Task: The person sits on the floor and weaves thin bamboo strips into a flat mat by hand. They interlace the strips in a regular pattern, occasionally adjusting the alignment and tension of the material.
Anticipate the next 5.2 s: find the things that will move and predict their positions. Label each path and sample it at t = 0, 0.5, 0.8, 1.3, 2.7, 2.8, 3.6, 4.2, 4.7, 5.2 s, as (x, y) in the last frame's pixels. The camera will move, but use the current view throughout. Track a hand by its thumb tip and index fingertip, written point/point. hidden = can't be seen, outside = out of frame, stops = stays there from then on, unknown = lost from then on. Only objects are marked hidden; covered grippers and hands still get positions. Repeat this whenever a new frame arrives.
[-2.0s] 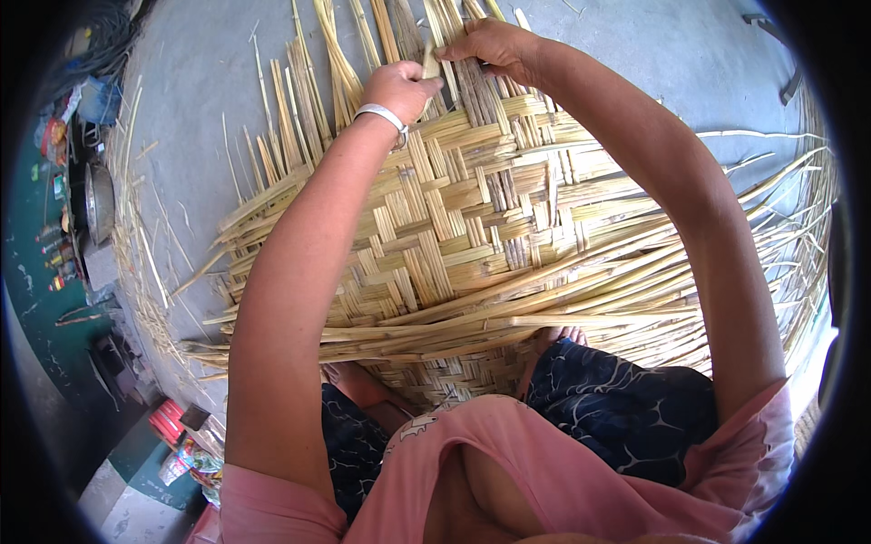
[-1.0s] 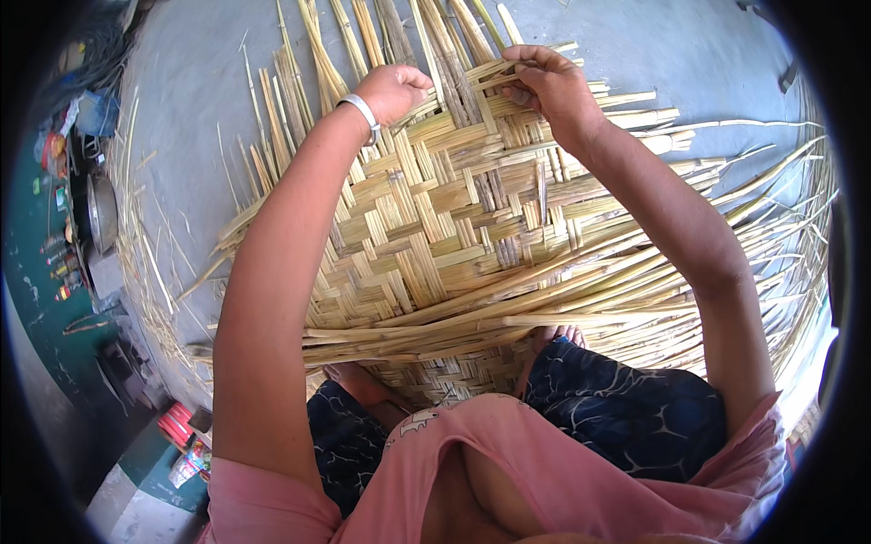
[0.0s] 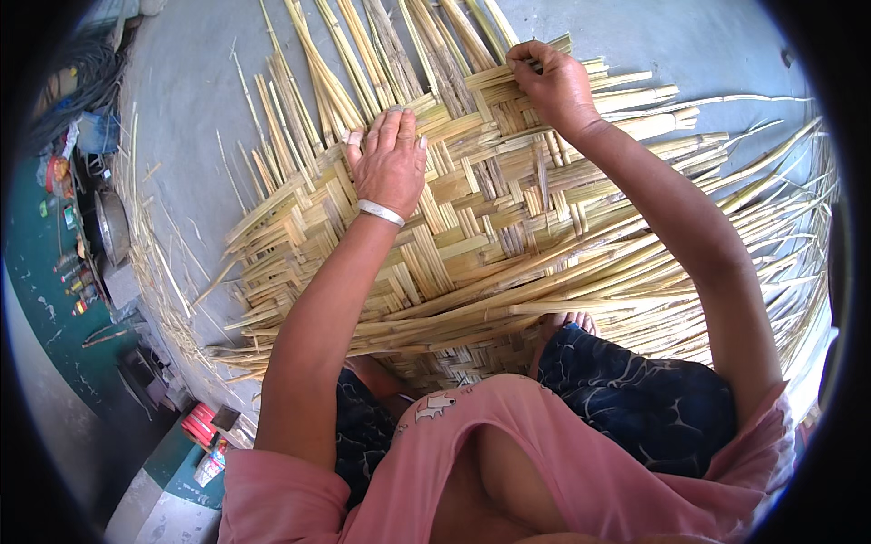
flat split bamboo strip: (425, 105) (496, 69) (514, 60) (464, 34) (411, 109) (411, 109) hidden hidden hidden hidden
thin pale bamboo strip: hidden hidden hidden hidden hidden hidden (455, 268) (375, 276) (371, 293) (320, 300)
left hand: (423, 144)/(408, 114) (481, 82)/(475, 60) (502, 75)/(483, 70) (478, 55)/(461, 68) (488, 167)/(487, 134) (469, 207)/(473, 176) (345, 325)/(342, 310) (299, 323)/(291, 315) (294, 326)/(285, 316) (319, 349)/(313, 342)
right hand: (513, 63)/(511, 55) (544, 47)/(532, 44) (561, 31)/(539, 28) (484, 41)/(481, 32) (588, 109)/(581, 99) (589, 107)/(582, 99) (513, 233)/(497, 214) (514, 253)/(520, 237) (538, 260)/(535, 234) (493, 335)/(474, 326)

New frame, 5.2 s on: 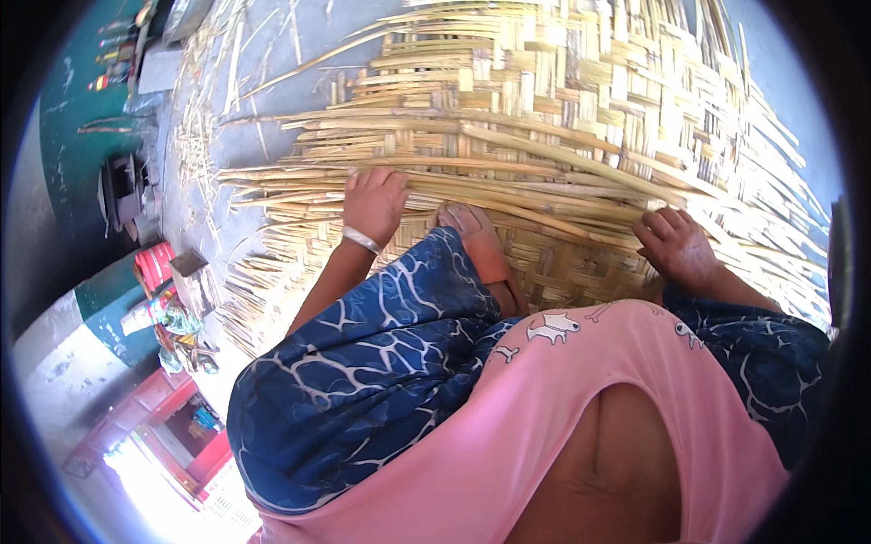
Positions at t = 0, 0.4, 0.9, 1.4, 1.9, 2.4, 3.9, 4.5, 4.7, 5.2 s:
long wide tapered bamboo strip: (524, 212) (524, 212) (524, 212) (519, 210) (484, 193) (445, 123) outside (661, 55) (657, 30) (633, 45)
left hand: (406, 194)/(402, 181) (429, 184)/(421, 174) (375, 174)/(366, 171) (341, 175)/(345, 187) (313, 169)/(321, 168) (277, 176)/(283, 171) (221, 60)/(230, 56) outside outside outside/(547, 0)
right hand: (646, 253)/(643, 231) (646, 242)/(641, 221) (655, 227)/(644, 210) (635, 271)/(621, 252) (644, 244)/(637, 235) (709, 178)/(704, 164) unknown

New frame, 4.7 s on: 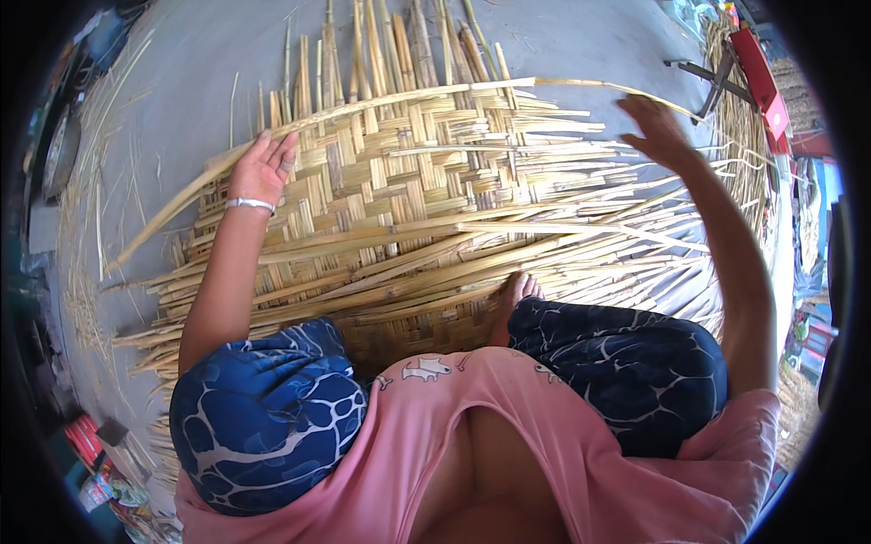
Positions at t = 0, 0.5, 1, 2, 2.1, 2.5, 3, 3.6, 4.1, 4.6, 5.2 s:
long wide tapered bamboo strip: (422, 92) (412, 111) (371, 102) (378, 107) (380, 107) (379, 106) (382, 104) (427, 105) (414, 101) (394, 105) (380, 113)
left hand: (264, 131)/(268, 135) (304, 123)/(309, 120) (273, 121)/(277, 126) (287, 127)/(292, 133) (289, 127)/(293, 132) (291, 125)/(297, 130) (286, 126)/(294, 131) (319, 116)/(327, 122) (318, 116)/(327, 121) (314, 105)/(318, 119) (293, 112)/(299, 116)
right hand: (631, 136)/(624, 99) (509, 108)/(507, 104) (523, 91)/(527, 93) (535, 93)/(537, 94) (537, 95)/(541, 96) (541, 91)/(549, 93) (546, 94)/(552, 96) (593, 114)/(590, 110) (462, 95)/(463, 84) (463, 96)/(461, 92) (442, 109)/(436, 101)

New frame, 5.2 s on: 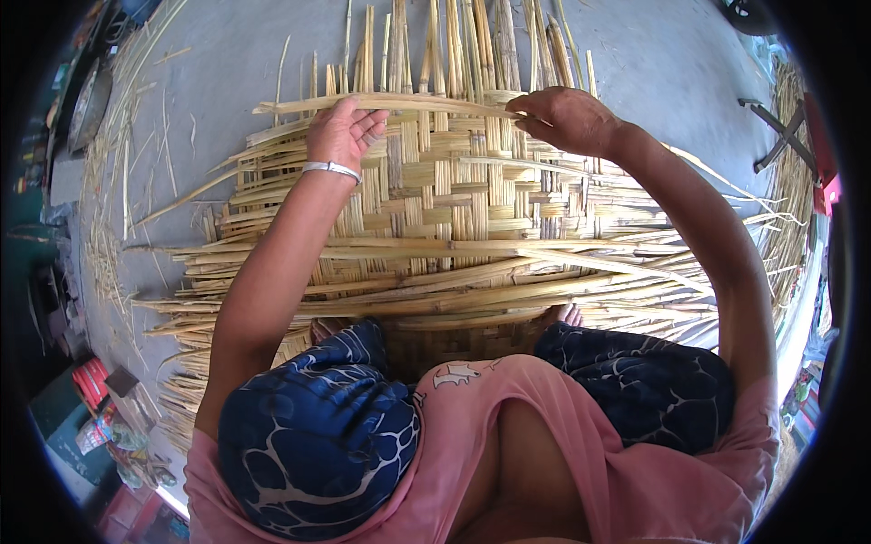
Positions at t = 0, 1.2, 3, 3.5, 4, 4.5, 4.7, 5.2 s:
long wide tapered bamboo strip: (449, 105) (443, 84) (596, 81) (438, 42) outside outside (126, 224) (374, 61)
left hand: (354, 95)/(359, 99) (341, 87)/(353, 84) (530, 184)/(466, 52) (412, 186)/(430, 140) (407, 182)/(406, 181) unknown
right hand: (522, 120)/(515, 108) (502, 92)/(525, 92) unknown

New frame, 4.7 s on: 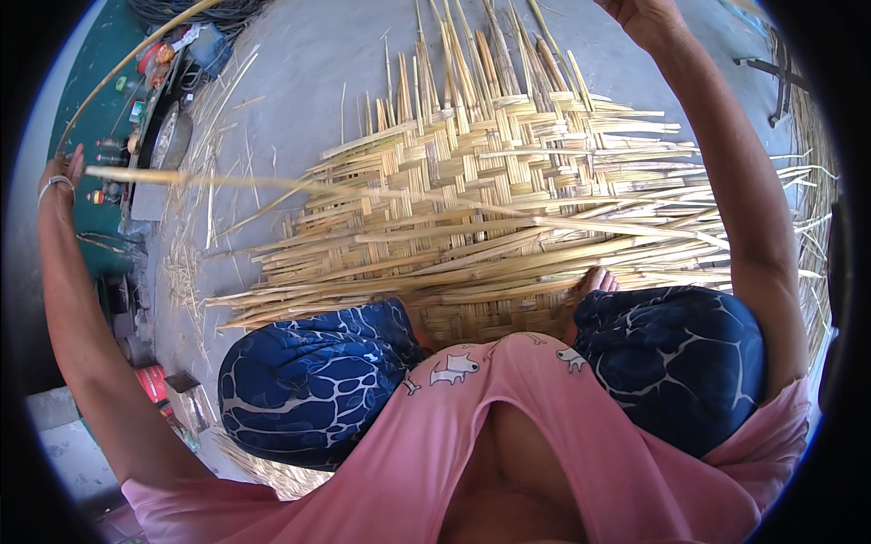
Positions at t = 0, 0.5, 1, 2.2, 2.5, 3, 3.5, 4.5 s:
long wide tapered bamboo strip: (225, 181) (399, 80) (489, 53) (502, 60) (486, 71) (512, 68) (466, 62) (442, 95)
thin curved bamboo sliver: (116, 71) (140, 91) (302, 40) stops
left hand: (60, 156)/(67, 153) (132, 152)/(134, 125) (482, 66)/(468, 83) (359, 107)/(344, 107) (337, 120)/(326, 117) (500, 78)/(487, 92) (463, 76)/(458, 75) (449, 68)/(453, 65)
right hand: outside (574, 19)/(565, 23) (520, 32)/(510, 41) (580, 39)/(577, 42) (607, 49)/(605, 54) (545, 47)/(537, 52) (538, 49)/(535, 61) (498, 67)/(504, 65)

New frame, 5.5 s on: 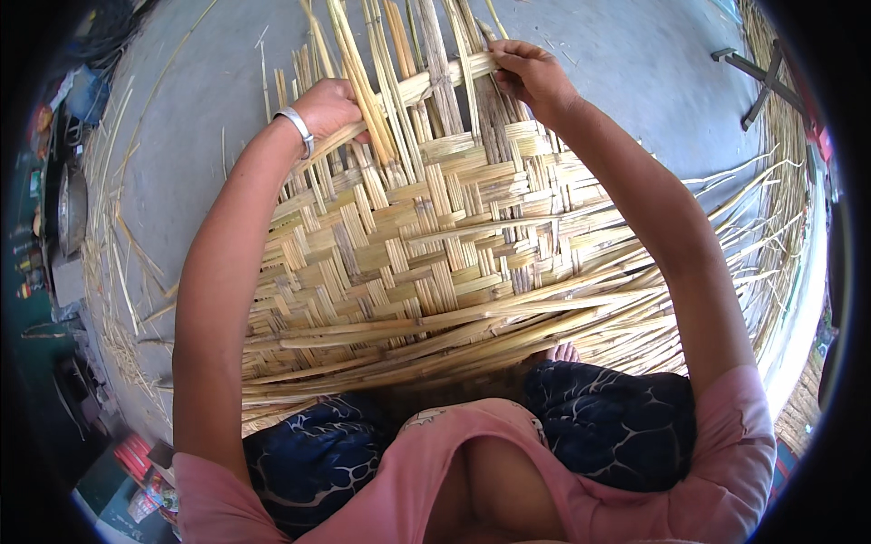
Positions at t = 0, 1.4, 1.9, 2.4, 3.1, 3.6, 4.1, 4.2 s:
long wide tapered bamboo strip: (347, 132) (337, 153) (336, 150) (349, 147) (340, 151) (353, 148) stops
left hand: (381, 108)/(375, 114) (501, 125)/(489, 107) (507, 116)/(485, 109) (482, 92)/(473, 90) (499, 109)/(490, 107) (475, 139)/(476, 109) (484, 154)/(479, 116) (484, 154)/(479, 116)
right hand: (494, 52)/(488, 50) (547, 108)/(539, 105) (561, 100)/(551, 100) (518, 50)/(503, 71) (496, 91)/(494, 81) (505, 87)/(509, 76) (505, 108)/(504, 92) (505, 107)/(505, 91)

